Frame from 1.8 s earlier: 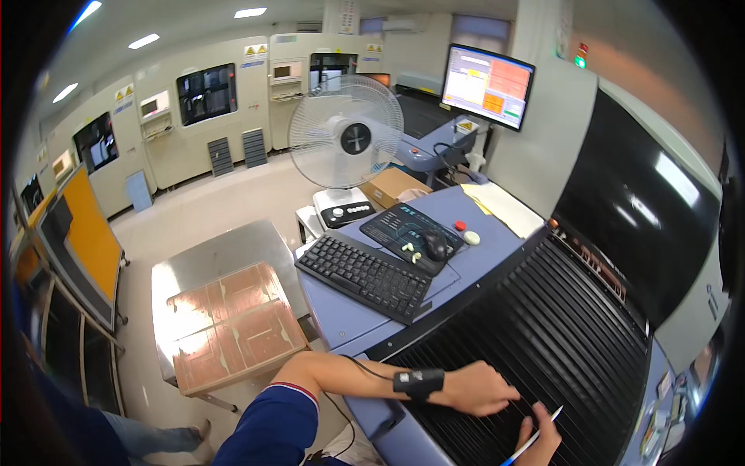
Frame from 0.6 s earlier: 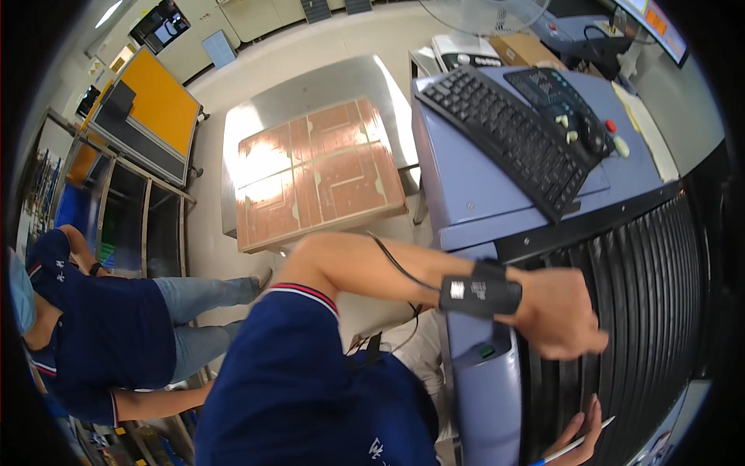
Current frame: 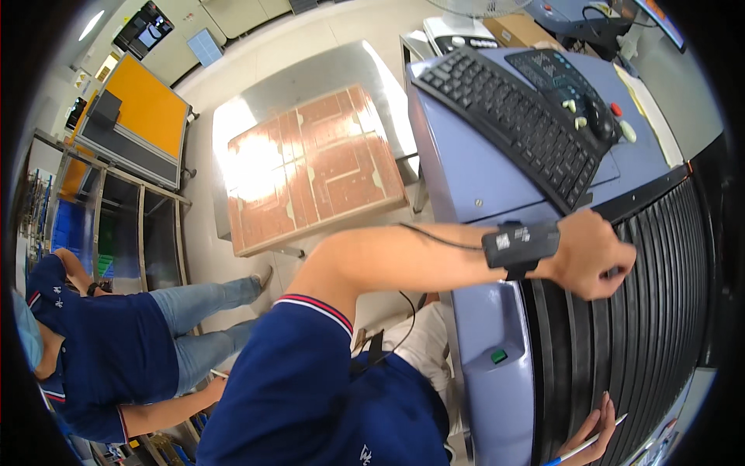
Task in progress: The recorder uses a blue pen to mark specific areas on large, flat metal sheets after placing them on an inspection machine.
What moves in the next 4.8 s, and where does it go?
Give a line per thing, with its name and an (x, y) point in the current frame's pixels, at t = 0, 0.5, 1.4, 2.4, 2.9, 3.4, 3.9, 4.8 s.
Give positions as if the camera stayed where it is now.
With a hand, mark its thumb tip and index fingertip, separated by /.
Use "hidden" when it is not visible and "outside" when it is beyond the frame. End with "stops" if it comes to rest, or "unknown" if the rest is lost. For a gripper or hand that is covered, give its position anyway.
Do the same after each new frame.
white pen with blue cap: (585, 443) (597, 428) hidden hidden hidden (566, 429) (597, 387) (613, 365)
left hand: (613, 277)/(611, 273) (607, 295)/(606, 291) (626, 329)/(623, 325) (595, 403)/(595, 393) (582, 399)/(585, 395) (563, 381)/(575, 385) (579, 349)/(587, 348) (578, 325)/(588, 322)
right hand: (602, 408)/(611, 399) (593, 403)/(602, 394) (605, 400)/(615, 389) (585, 409)/(600, 396) (577, 412)/(589, 397) (565, 411)/(586, 397) (574, 393)/(588, 379) (582, 373)/(601, 360)

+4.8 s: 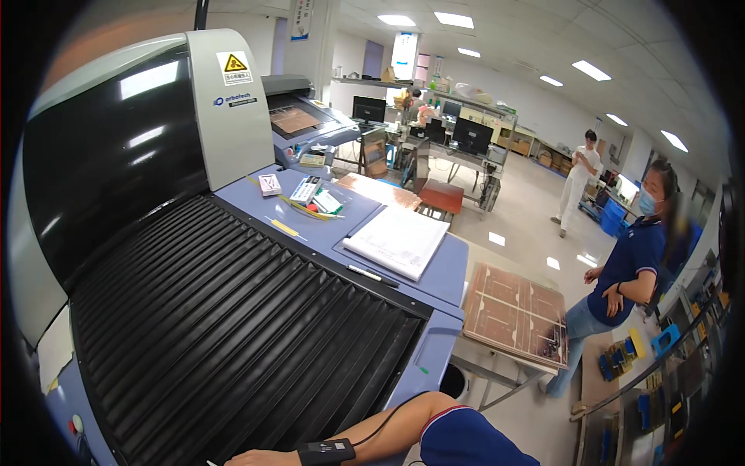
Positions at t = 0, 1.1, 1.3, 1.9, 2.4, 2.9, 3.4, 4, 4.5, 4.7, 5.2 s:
white pen with blue cap: (212, 463) (220, 464) (220, 464) outside (240, 411) (251, 401) (222, 351) (251, 435) (266, 434) (264, 451) (265, 448)
copper circuit sheet: hidden hidden hidden (110, 276) (167, 361) (152, 381) (152, 316) (145, 382) (156, 385) (149, 392) (153, 391)
left hand: outside outside outside outside outside/(133, 461) outside/(117, 462) outside/(162, 456) outside/(161, 456) outside outside unknown
right hand: outside outside outside outside (225, 400)/(205, 373) (240, 410)/(217, 382) (178, 347)/(176, 334) (214, 440)/(196, 416) (242, 445)/(231, 411) (244, 462)/(225, 426) (245, 455)/(225, 422)

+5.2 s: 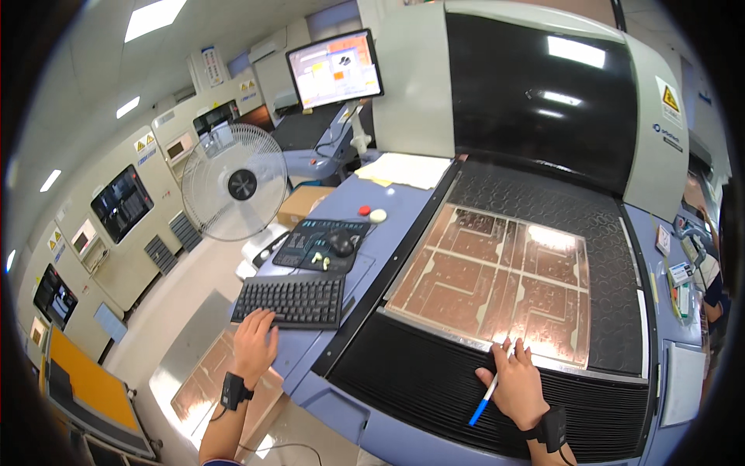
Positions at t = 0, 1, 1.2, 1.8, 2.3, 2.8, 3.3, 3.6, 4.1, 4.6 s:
white pen with blue cap: (491, 387) (492, 409) (487, 413) (487, 421) (484, 433) (460, 432) (462, 428) (462, 429) (457, 428) (464, 426)
copper circuit sheet: (497, 277) (509, 235) (509, 235) hidden hidden hidden hidden hidden hidden hidden
left hand: (274, 328)/(272, 315) (463, 400)/(477, 378) (460, 403)/(476, 374) (456, 394)/(468, 378) (452, 424)/(453, 413) (444, 414)/(446, 406) (441, 401)/(441, 399) stops
right hand: (478, 373)/(500, 346) (475, 395)/(484, 372) (470, 403)/(476, 377) (470, 412)/(472, 386) (464, 418)/(466, 404) (455, 422)/(451, 397) (453, 414)/(455, 388) stops

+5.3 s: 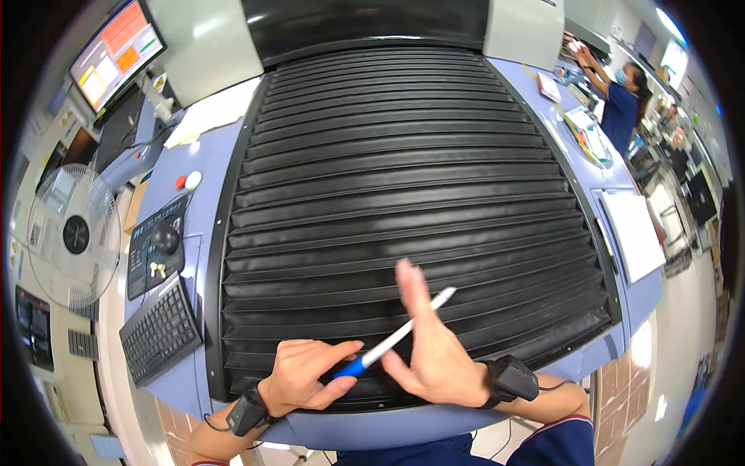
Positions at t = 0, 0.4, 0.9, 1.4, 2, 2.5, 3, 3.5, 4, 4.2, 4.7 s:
white pen with blue cap: (396, 336) (405, 319) (407, 321) (417, 316) (414, 322) (421, 317) (433, 298) (431, 304) (451, 274) (473, 246) (466, 234)
copper circuit sheet: hidden hidden hidden hidden hidden hidden hidden hidden (134, 209) (134, 209) (226, 278)
left hand: (356, 373)/(356, 349) (364, 361)/(360, 342) (368, 361)/(365, 346) (347, 351)/(340, 335) (352, 343)/(350, 334) (362, 341)/(351, 339) (357, 338)/(348, 334) (355, 341)/(350, 333) (305, 295)/(295, 296) (280, 264)/(258, 237) (299, 261)/(268, 242)
right hand: (385, 350)/(412, 272) (398, 335)/(431, 253) (408, 328)/(394, 281) (408, 317)/(405, 307) (401, 325)/(400, 311) (411, 316)/(410, 306) (418, 299)/(423, 287) (413, 306)/(424, 297) (438, 271)/(445, 262) (455, 239)/(467, 234) (449, 232)/(451, 209)

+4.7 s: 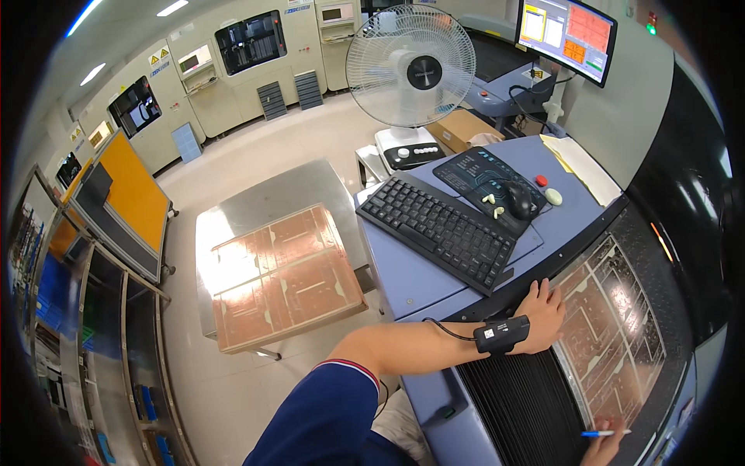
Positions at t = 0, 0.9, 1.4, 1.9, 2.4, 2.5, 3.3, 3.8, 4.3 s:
white pen with blue cap: (607, 432) outside outside outside outside outside outside outside hidden
copper circuit sheet: (605, 332) (615, 366) (488, 326) (487, 326) (477, 323) (476, 322) (227, 247) (243, 259) (280, 279)
left hand: (553, 336)/(554, 303) (423, 372)/(432, 332) (360, 330)/(359, 294) (371, 329)/(364, 301) (347, 320)/(347, 297) (340, 314)/(345, 290) (166, 318)/(170, 312) (207, 312)/(208, 310) (308, 318)/(301, 296)
right hand: (607, 423)/(617, 414) outside outside outside outside outside outside outside unknown

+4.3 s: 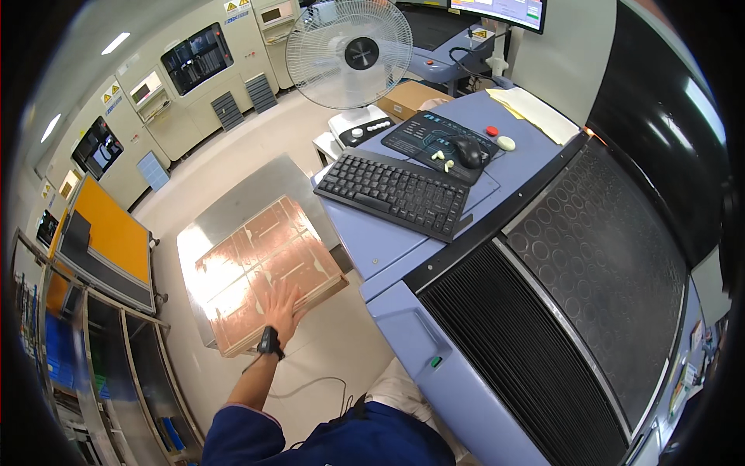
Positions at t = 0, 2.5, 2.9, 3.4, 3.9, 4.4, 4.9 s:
white pen with blue cap: hidden outside outside (616, 400) (588, 371) (576, 383) (569, 377)
copper circuit sheet: (263, 271) hidden hidden hidden hidden (333, 272) (333, 272)
copper circuit sheet: hidden hidden hidden (641, 343) (624, 303) (611, 284) (602, 269)
left hand: (297, 304)/(287, 285) (525, 313)/(542, 308) (530, 330)/(559, 315) (538, 292)/(549, 284) (522, 265)/(531, 253) (511, 293)/(516, 261) (501, 278)/(497, 248)
right hand: outside outside (617, 431)/(605, 431) (625, 363)/(630, 352) (591, 353)/(619, 336) (570, 369)/(594, 353) (558, 368)/(582, 345)

